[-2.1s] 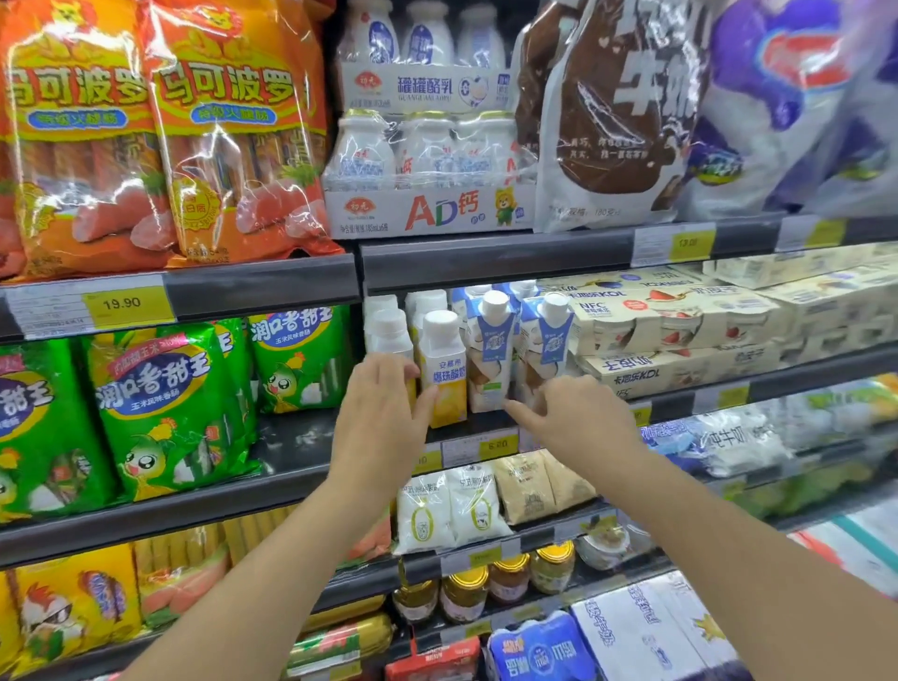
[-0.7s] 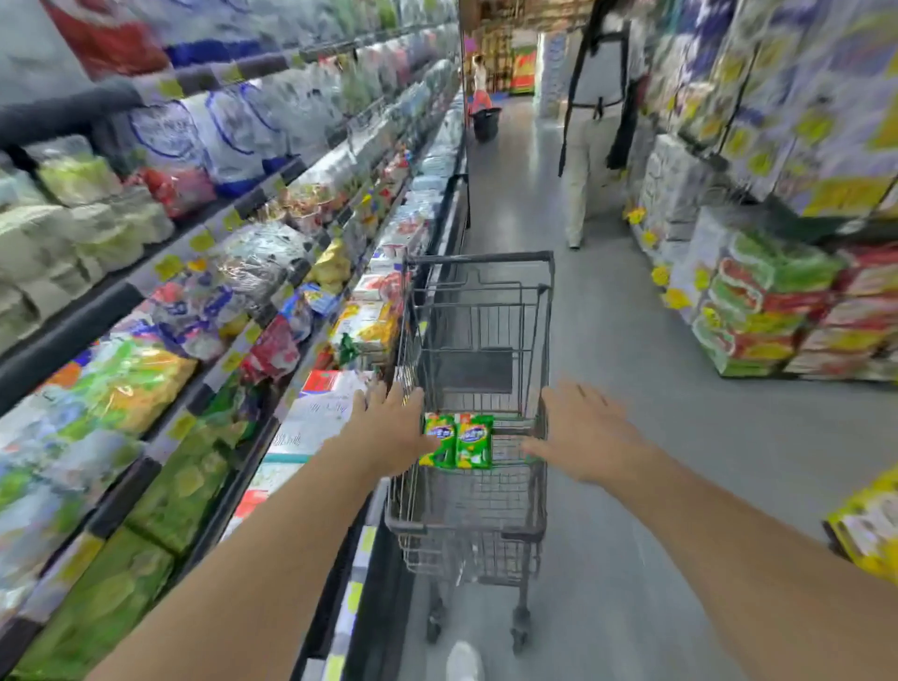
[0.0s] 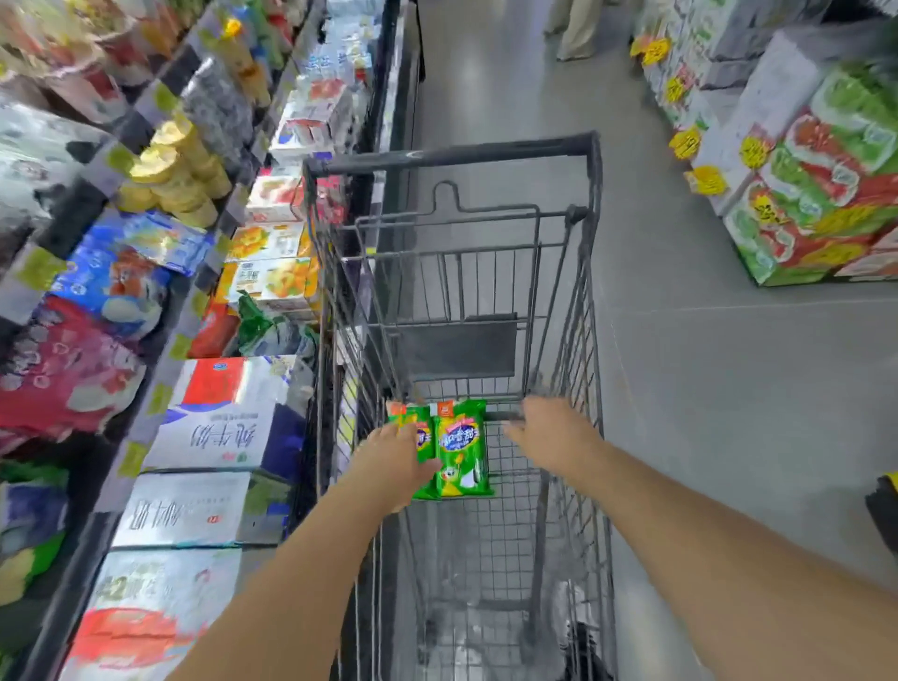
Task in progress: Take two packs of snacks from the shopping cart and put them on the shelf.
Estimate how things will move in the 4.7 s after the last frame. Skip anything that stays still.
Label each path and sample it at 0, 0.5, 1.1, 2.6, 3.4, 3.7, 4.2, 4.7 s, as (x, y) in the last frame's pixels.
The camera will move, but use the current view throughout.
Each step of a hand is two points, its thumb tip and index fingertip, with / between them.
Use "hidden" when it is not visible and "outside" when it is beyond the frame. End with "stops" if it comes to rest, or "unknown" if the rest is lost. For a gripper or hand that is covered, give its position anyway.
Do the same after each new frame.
green corn sausage pack: (414, 447) (410, 447) (415, 450) outside hidden hidden hidden hidden
green corn sausage pack: (460, 448) (460, 443) (468, 444) (307, 371) hidden hidden hidden hidden
left hand: (437, 457)/(407, 424) (424, 467)/(400, 456) (431, 450)/(393, 456) outside unknown
right hand: (503, 424)/(527, 440) (466, 451)/(478, 459) (456, 439)/(480, 449) (272, 436)/(293, 375) unknown

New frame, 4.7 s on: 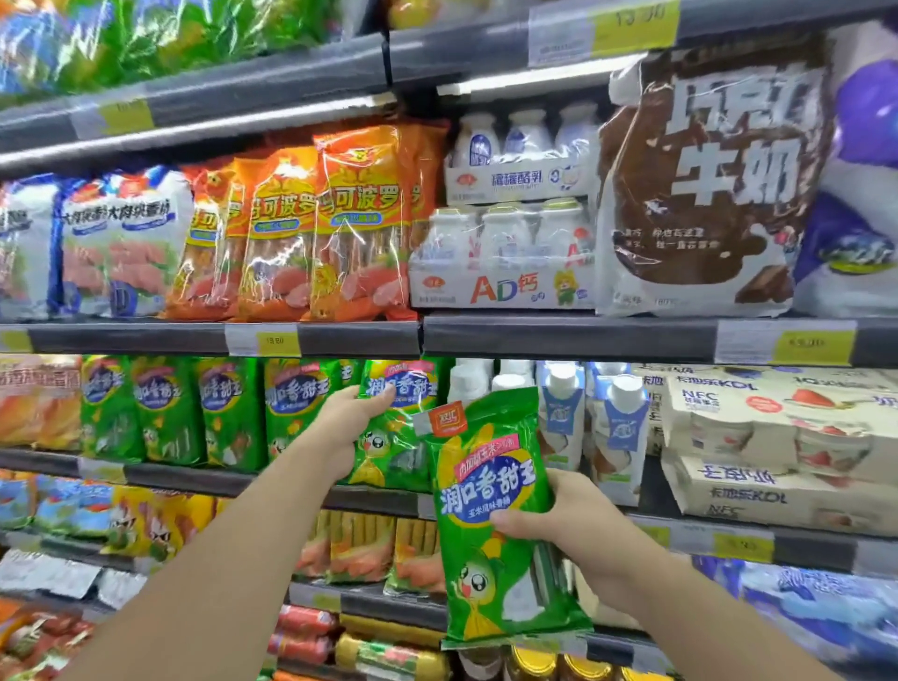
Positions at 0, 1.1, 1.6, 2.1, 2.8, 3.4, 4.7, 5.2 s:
green corn sausage pack: (498, 517) (402, 430) (391, 421) (389, 418) stops
white and yellow yogurt bottle: (469, 389) (469, 389) (469, 389) (469, 389) (465, 412) (454, 416) (474, 408) (474, 408)
left hand: (399, 380)/(360, 379) (362, 421)/(352, 417) (383, 470)/(348, 428) (414, 498)/(400, 473) (487, 443)/(447, 403) (482, 449)/(449, 417) (590, 404)/(555, 375) (590, 408)/(558, 377)
right hand: (488, 524)/(494, 498) (378, 419)/(414, 400) (381, 434)/(424, 407) (460, 479)/(473, 490) (502, 471)/(538, 488) (508, 466)/(536, 477) (600, 487)/(627, 491) (600, 482)/(628, 490)

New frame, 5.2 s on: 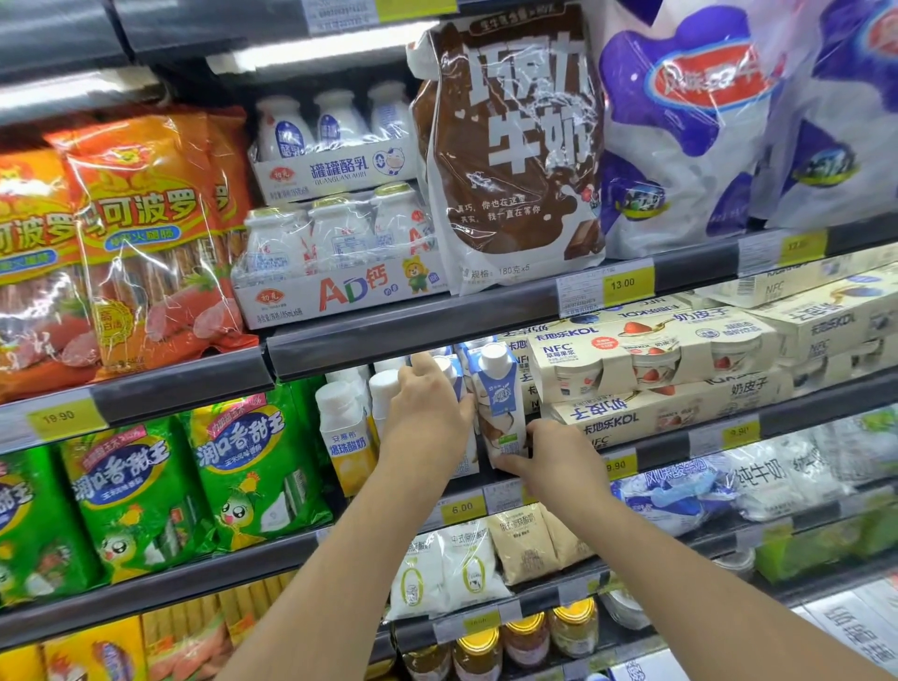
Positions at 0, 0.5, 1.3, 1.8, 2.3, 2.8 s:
white and yellow yogurt bottle: (347, 438) (347, 438) (347, 438) (327, 445) (324, 449) (296, 455)
left hand: (467, 387)/(431, 365) (419, 418)/(370, 369) (414, 429)/(384, 378) (364, 455)/(313, 397) (375, 456)/(341, 448) (373, 474)/(332, 452)

